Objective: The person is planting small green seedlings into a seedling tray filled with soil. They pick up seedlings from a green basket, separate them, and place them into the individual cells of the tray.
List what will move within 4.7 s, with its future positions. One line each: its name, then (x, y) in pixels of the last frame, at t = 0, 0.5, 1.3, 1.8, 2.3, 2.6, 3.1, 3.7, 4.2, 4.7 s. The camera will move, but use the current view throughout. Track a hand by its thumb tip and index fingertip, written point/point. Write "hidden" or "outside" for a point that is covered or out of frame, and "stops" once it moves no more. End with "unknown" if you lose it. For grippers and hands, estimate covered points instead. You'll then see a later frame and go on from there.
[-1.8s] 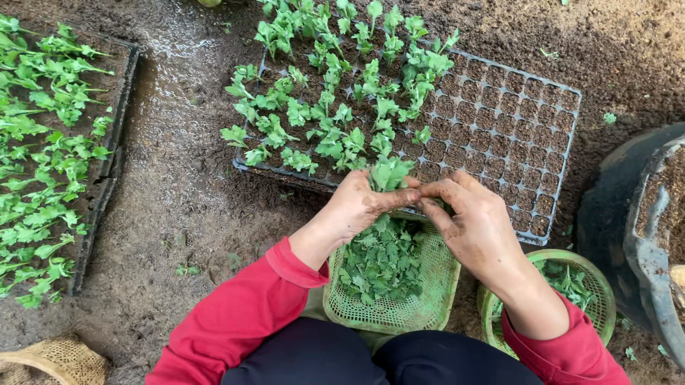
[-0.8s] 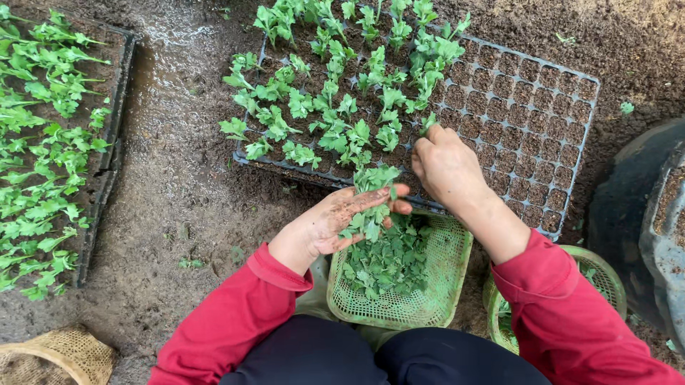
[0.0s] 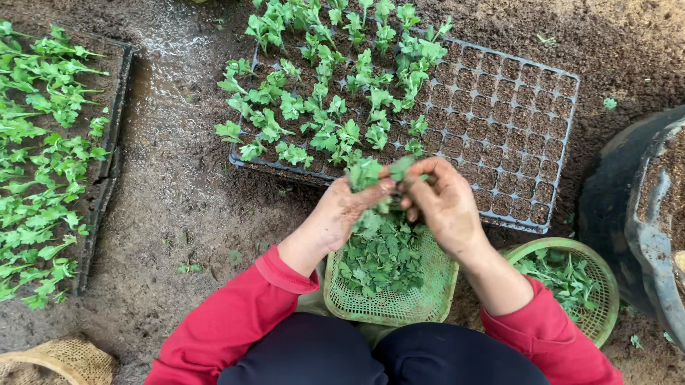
small bunch of green seedlings: (366, 187) (341, 169) (342, 184) (345, 181) (359, 180) (360, 179) (353, 165) (395, 204) (399, 152) (395, 130)
green seedling: (401, 168) (401, 257) (417, 167) hidden hidden hidden hidden (404, 168) hidden hidden
green seedling: hidden hidden hidden hidden (397, 185) (404, 184) (428, 189) (470, 216) (466, 37) (445, 28)
left hand: (391, 186)/(394, 176) (374, 174)/(374, 170) (350, 160)/(363, 149) (354, 164)/(371, 148) (386, 178)/(387, 161) (386, 179)/(387, 169) (386, 166)/(398, 160) (415, 223)/(419, 209) (356, 208)/(412, 177) (404, 126)/(423, 115)
right hand: (411, 183)/(409, 179) (399, 264)/(391, 253) (405, 173)/(404, 167) (399, 187)/(405, 173) (410, 190)/(411, 186) (406, 196)/(404, 181) (438, 195)/(427, 186) (460, 218)/(454, 217) (483, 33)/(479, 35) (452, 40)/(455, 50)

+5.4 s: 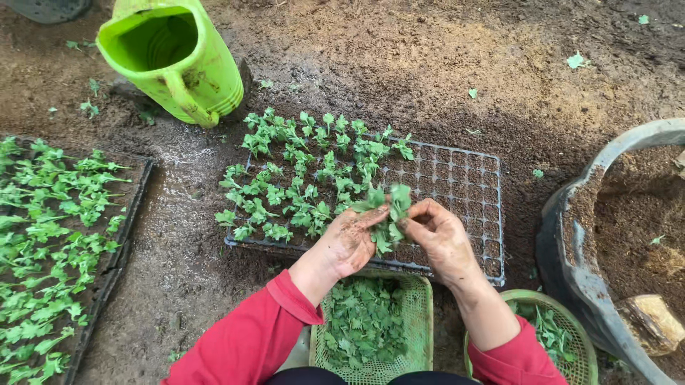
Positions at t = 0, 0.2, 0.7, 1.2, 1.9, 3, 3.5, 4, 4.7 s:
small bunch of green seedlings: (380, 216) (391, 221) (353, 210) (359, 216) (353, 204) (373, 214) (352, 213) (357, 203) (346, 210)
green seedling: (399, 201) (405, 224) (408, 250) (406, 178) (400, 143) stops
green seedling: hidden hidden hidden hidden hidden (392, 218) (417, 164) (375, 247) (413, 161)
left hand: (392, 209)/(395, 199) (413, 211)/(412, 202) (356, 192)/(359, 183) (365, 201)/(370, 192) (358, 193)/(366, 180) (395, 209)/(383, 199) (363, 200)/(363, 200) (369, 195)/(366, 198) (353, 195)/(359, 192)
right hand: (400, 223)/(403, 218) (411, 225)/(412, 218) (410, 253)/(411, 250) (408, 199)/(404, 199) (398, 158)/(398, 159) (396, 219)/(391, 216) (415, 178)/(412, 174) (380, 244)/(375, 245) (404, 173)/(405, 169)

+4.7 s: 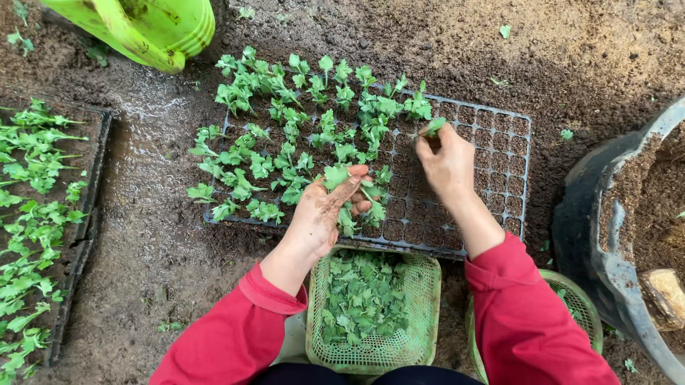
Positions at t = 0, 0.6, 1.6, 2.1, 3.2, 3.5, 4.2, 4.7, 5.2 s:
small bunch of green seedlings: (349, 192) (355, 189) (382, 278) (381, 236) (378, 263) (370, 259) (359, 193) (342, 184) (351, 193)
green seedling: (433, 126) (407, 125) stops
green seedling: hidden (387, 175) (464, 191) hidden (420, 178) (420, 178) (420, 178) hidden hidden
green seedling: hidden hidden hidden hidden (392, 251) (404, 230) (413, 196) (418, 176) (397, 171)
left hand: (359, 175)/(365, 168) (368, 172)/(377, 165) (381, 295)/(387, 274) (382, 254)/(392, 238) (404, 268)/(411, 240) (388, 239)/(395, 231) (374, 223)/(369, 219) (355, 208)/(364, 204) (361, 218)/(371, 211)
right hand: (420, 141)/(422, 136) (397, 188)/(407, 182) (479, 195)/(469, 181) (408, 165)/(414, 162) (407, 268)/(405, 246) (420, 245)/(418, 241) (418, 293)/(412, 278) (427, 201)/(426, 198) (401, 187)/(403, 185)

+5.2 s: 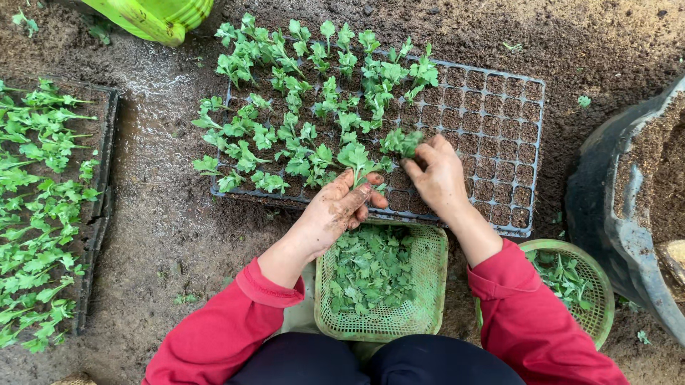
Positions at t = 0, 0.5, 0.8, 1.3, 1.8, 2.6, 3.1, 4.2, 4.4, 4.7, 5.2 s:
small bunch of green seedlings: (358, 161) (394, 226) (392, 238) hidden hidden hidden hidden hidden hidden hidden hidden
large bunch of green seedlings: hidden hidden hidden hidden hidden hidden hidden (560, 321) (570, 328) (566, 333) (534, 304)
left hand: (367, 186)/(378, 180) (396, 225)/(400, 227) (397, 241)/(396, 231) (388, 274)/(385, 241) (396, 280)/(400, 254) (544, 306)/(532, 283) (539, 292)/(529, 274) (540, 312)/(551, 280) (581, 319)/(572, 276) (602, 345)/(588, 313) (556, 319)/(542, 316)
right hand: (409, 158)/(411, 156) (405, 223)/(400, 211) (414, 242)/(405, 234) (417, 174)/(417, 172) (404, 185)/(407, 180) (548, 323)/(579, 322) (610, 362)/(620, 351) (597, 337)/(584, 323) (585, 333)/(574, 319) (569, 332)/(555, 319) (613, 303)/(617, 305)

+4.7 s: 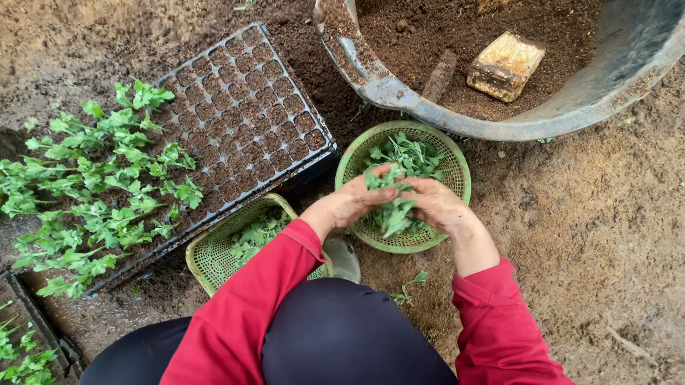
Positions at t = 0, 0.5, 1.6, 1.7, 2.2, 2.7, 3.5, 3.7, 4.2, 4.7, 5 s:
large bunch of green seedlings: (392, 199) (366, 193) (316, 170) (287, 163) (118, 195) (108, 208) (94, 248) (89, 249) (75, 253) (102, 237) (79, 237)
green seedling: hidden hidden hidden hidden (178, 200) (203, 187) (192, 187) (202, 187) (210, 187) (161, 204) (161, 204)
left hand: (396, 193)/(400, 169) (385, 192)/(385, 196) (322, 167)/(330, 161) (293, 159)/(300, 150) (144, 195)/(162, 180) (122, 222)/(125, 222) (112, 238)/(120, 246) (107, 239)/(118, 249) (91, 237)/(105, 254) (110, 230)/(125, 243) (97, 219)/(112, 229)
right hand: (397, 196)/(392, 192) (410, 147)/(424, 143) (349, 200)/(340, 174) (357, 179)/(357, 163) (153, 218)/(140, 196) (174, 185)/(166, 180) (198, 195)/(195, 189) (206, 197)/(202, 194) (214, 203)/(213, 200) (163, 222)/(158, 212) (160, 219)/(153, 212)

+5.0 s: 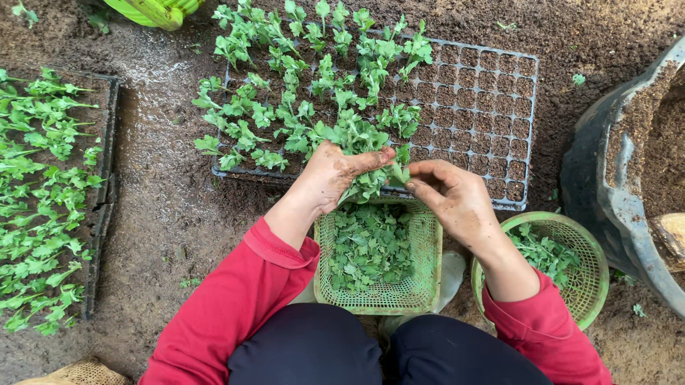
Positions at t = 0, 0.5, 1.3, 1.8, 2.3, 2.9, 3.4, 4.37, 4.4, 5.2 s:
large bunch of green seedlings: (360, 155) (371, 147) (351, 117) (369, 91) (376, 115) (391, 107) (382, 117) (366, 112) (360, 111) (375, 119)
green seedling: hidden (425, 179) (451, 45) (427, 28) (427, 18) stops
green seedling: hidden hidden hidden hidden hidden (428, 120) (427, 105) (406, 104) (422, 81) (420, 47)
left hand: (413, 161)/(380, 166) (412, 167)/(395, 157) (365, 104)/(361, 113) (385, 88)/(388, 105) (401, 112)/(388, 136) (428, 89)/(417, 104) (410, 121)/(397, 100) (409, 102)/(370, 121) (407, 96)/(374, 119) (392, 127)/(364, 151)
right hand: (416, 185)/(409, 173) (430, 183)/(425, 176) (461, 77)/(461, 77) (434, 44)/(436, 41) (413, 127)/(409, 112) (436, 122)/(434, 113) (454, 117)/(449, 109) (429, 117)/(422, 119) (433, 108)/(427, 111) (431, 67)/(435, 59)

